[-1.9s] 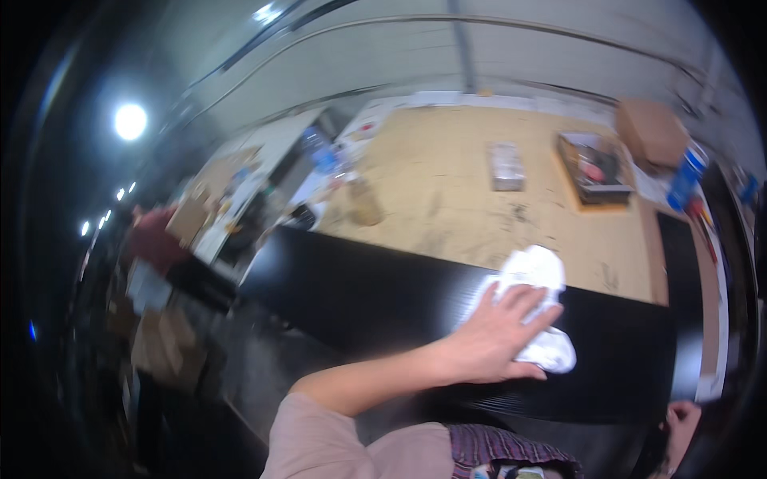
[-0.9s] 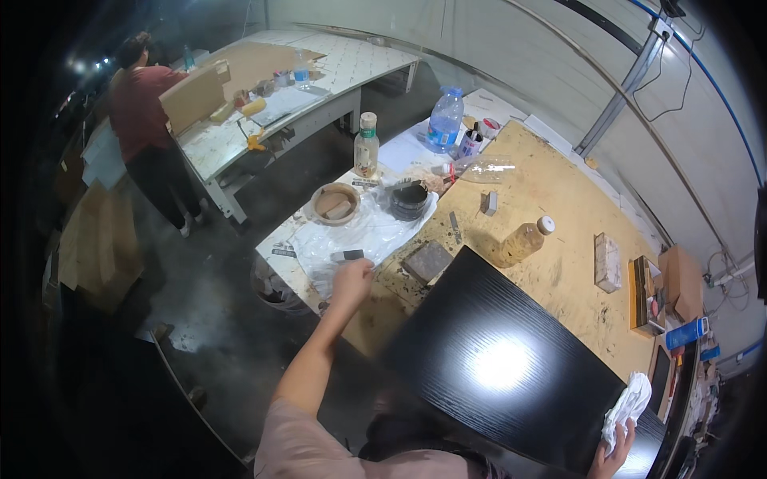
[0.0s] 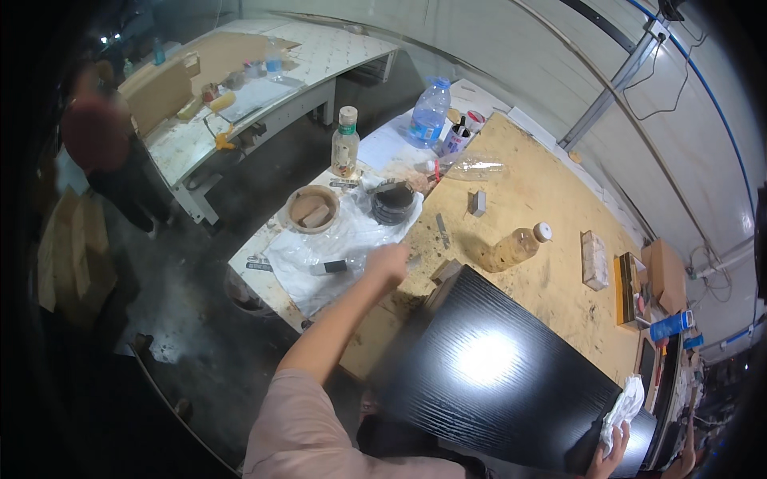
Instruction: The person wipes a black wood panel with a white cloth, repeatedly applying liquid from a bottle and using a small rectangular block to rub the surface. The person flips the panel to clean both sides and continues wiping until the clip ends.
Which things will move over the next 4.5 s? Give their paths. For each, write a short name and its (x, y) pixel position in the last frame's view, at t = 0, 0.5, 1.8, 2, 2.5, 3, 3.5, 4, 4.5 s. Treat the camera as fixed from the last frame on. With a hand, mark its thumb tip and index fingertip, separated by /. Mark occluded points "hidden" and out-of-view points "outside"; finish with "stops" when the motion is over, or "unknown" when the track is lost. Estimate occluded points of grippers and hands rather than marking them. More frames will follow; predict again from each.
white cloth: (622, 410) (621, 409) (616, 422) (626, 427) (620, 406) (615, 395) (611, 386) (613, 416) (625, 428)
thin dark scraper blade: (411, 257) hidden (618, 364) (655, 415) (646, 437) (639, 452) (636, 457) (649, 447) outside
left hand: (402, 259)/(403, 258) (405, 264)/(405, 263) (613, 372)/(617, 365) (649, 425)/(655, 419) (637, 445)/(640, 445) (636, 457)/(638, 457) (630, 467)/(633, 468) (649, 452)/(653, 449) outside
right hand: (604, 440)/(615, 426) (600, 447)/(610, 430) (600, 444)/(611, 441) (612, 447)/(620, 439) (608, 453)/(613, 438) (604, 448)/(604, 435) (601, 442)/(601, 418) (599, 460)/(600, 449) (599, 463)/(611, 447)

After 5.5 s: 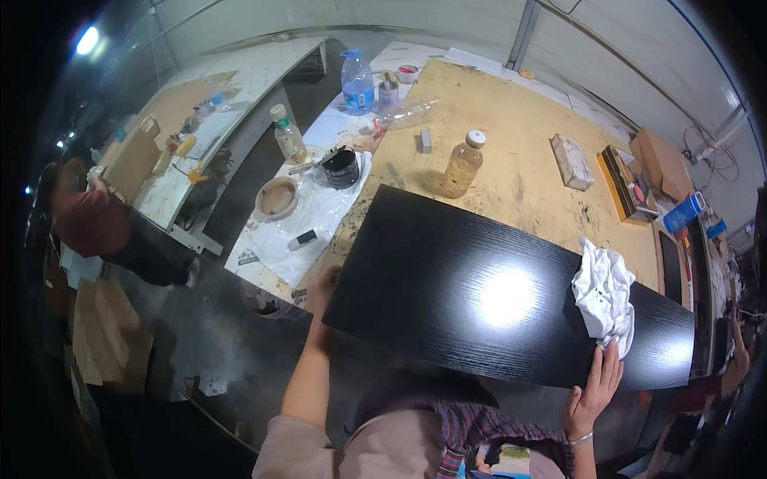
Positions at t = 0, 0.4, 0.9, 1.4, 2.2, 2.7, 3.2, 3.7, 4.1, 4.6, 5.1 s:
white cloth: (605, 297) (605, 297) (605, 297) (605, 297) (605, 297) (588, 286) (264, 382) (280, 332) (289, 330) (286, 322) (280, 293)
small black and gray rectangular block: (302, 239) (302, 239) (302, 239) (303, 240) (522, 300) (655, 232) (338, 305) (318, 290) (360, 196) (379, 181) (454, 207)
left hand: (343, 274)/(339, 273) (347, 280)/(345, 275) (352, 275)/(351, 271) (306, 252)/(299, 239) (502, 326)/(500, 290) (583, 345)/(589, 317) (264, 387)/(262, 380) (271, 338)/(272, 335) (277, 337)/(277, 333) (271, 328)/(270, 326) (256, 302)/(251, 293)
right hand: (575, 381)/(603, 347) (574, 394)/(593, 367) (581, 411)/(587, 390) (603, 406)/(612, 385) (531, 309)/(523, 282) (649, 238)/(643, 207) (373, 315)/(354, 292) (363, 285)/(346, 277) (386, 206)/(373, 199) (393, 186)/(404, 191) (453, 219)/(465, 223)

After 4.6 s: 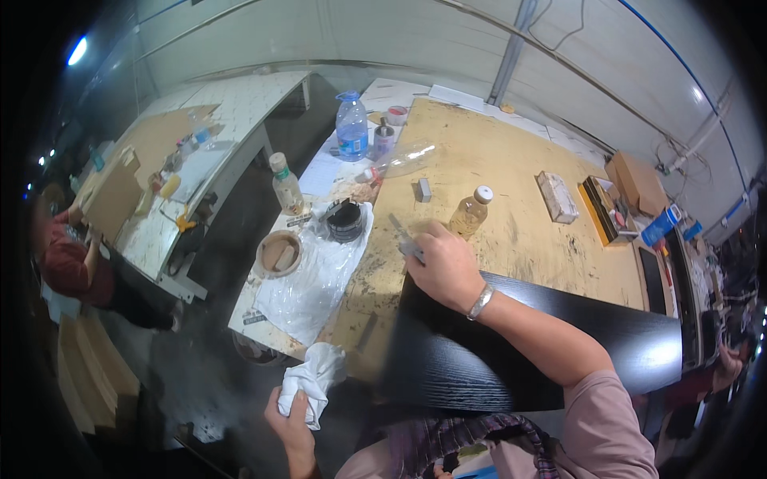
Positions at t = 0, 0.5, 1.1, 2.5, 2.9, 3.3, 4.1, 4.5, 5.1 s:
white cloth: (310, 383) (301, 355) (387, 321) (451, 273) (481, 273) (595, 312) (583, 310) (575, 305) (562, 297)
small black and gray rectangular block: (411, 249) (475, 269) (595, 291) (619, 299) (659, 312) (678, 315) (675, 341) (677, 383) (674, 388)
left hand: (298, 392)/(295, 389) (280, 368)/(271, 357) (361, 359)/(351, 312) (454, 273)/(464, 249) (483, 271)/(497, 248) (597, 318)/(610, 296) (588, 316)/(594, 297) (581, 310)/(586, 290) (571, 296)/(573, 279)
right hand: (418, 250)/(427, 254) (472, 276)/(482, 278) (589, 294)/(592, 302) (616, 302)/(617, 309) (656, 312)/(656, 317) (673, 315)/(672, 317) (671, 342)/(669, 336) (673, 386)/(673, 378) (665, 392)/(673, 383)

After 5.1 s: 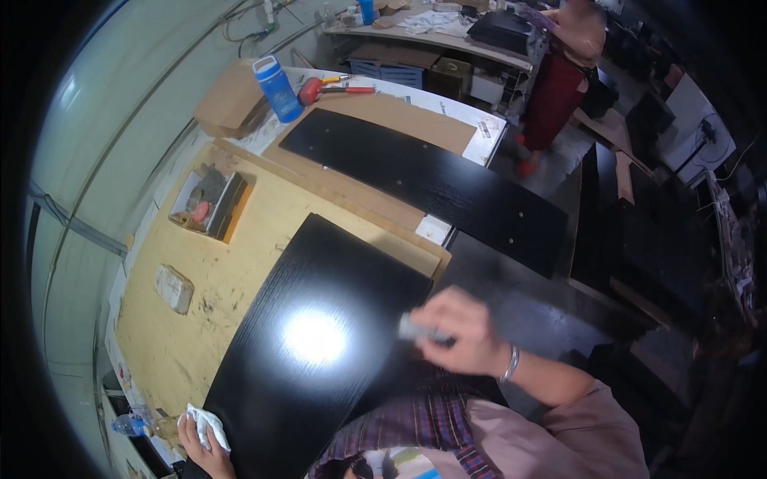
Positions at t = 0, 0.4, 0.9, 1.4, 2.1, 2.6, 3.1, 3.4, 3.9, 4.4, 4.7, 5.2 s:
white cloth: (206, 428) (206, 424) (209, 427) outside outside outside outside outside outside outside (299, 456) (482, 342)
wide black wood panel: (306, 365) (306, 365) (306, 365) (298, 381) (283, 382) (294, 377) (302, 364) (309, 359) (304, 349) (297, 331) (306, 355) (306, 355)
small black and gray rectangular block: (422, 329) (422, 311) (367, 400) outside outside outside outside outside (317, 455) (400, 312) (511, 275) (572, 321)
right hand: (427, 329)/(422, 309) (421, 324)/(416, 305) (368, 407)/(354, 398) outside outside outside outside outside (317, 470)/(308, 464) (400, 335)/(402, 323) (509, 285)/(518, 276) (565, 323)/(570, 315)

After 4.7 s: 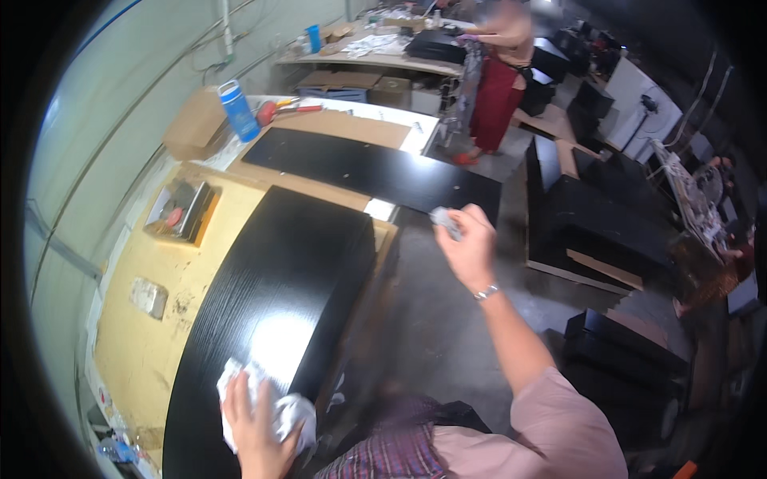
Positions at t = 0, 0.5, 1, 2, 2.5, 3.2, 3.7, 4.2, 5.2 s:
white cloth: (267, 408) (423, 264) (262, 460) (208, 474) (239, 466) (270, 362) (247, 360) (227, 294) (201, 370)
small black and gray rectangular block: (446, 222) (518, 261) (384, 238) outside outside stops
left hand: (287, 415)/(264, 384) (413, 264)/(426, 228) outside/(272, 457) outside outside unknown
right hand: (443, 224)/(449, 215) (510, 261)/(513, 253) (377, 250)/(371, 232) outside/(197, 463) outside (304, 379)/(272, 372) (271, 271)/(259, 224) (366, 212)/(361, 213) (337, 218)/(332, 221)

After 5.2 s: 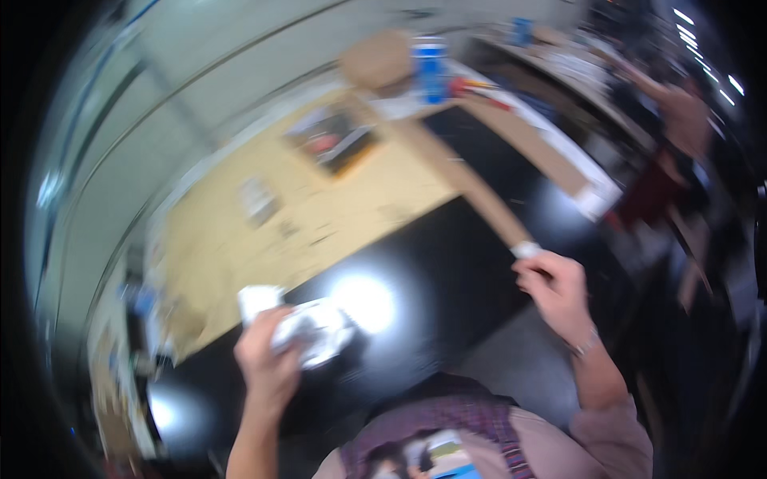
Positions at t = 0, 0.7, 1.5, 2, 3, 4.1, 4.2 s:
white cloth: (300, 326) (284, 308) (214, 354) (244, 359) (331, 280) stops
small black and gray rectangular block: (185, 420) (185, 420) (151, 381) (303, 352) (564, 292) (544, 282) (540, 273)
left hand: (306, 337)/(300, 306) (175, 440)/(174, 439) (153, 398)/(141, 387) (261, 395)/(239, 344) (405, 265)/(385, 232) stops
right hand: (529, 273)/(522, 272) (328, 342)/(315, 319) (233, 384)/(219, 369) (294, 375)/(284, 338) (569, 297)/(561, 280) (549, 290)/(540, 270) (544, 285)/(534, 264)

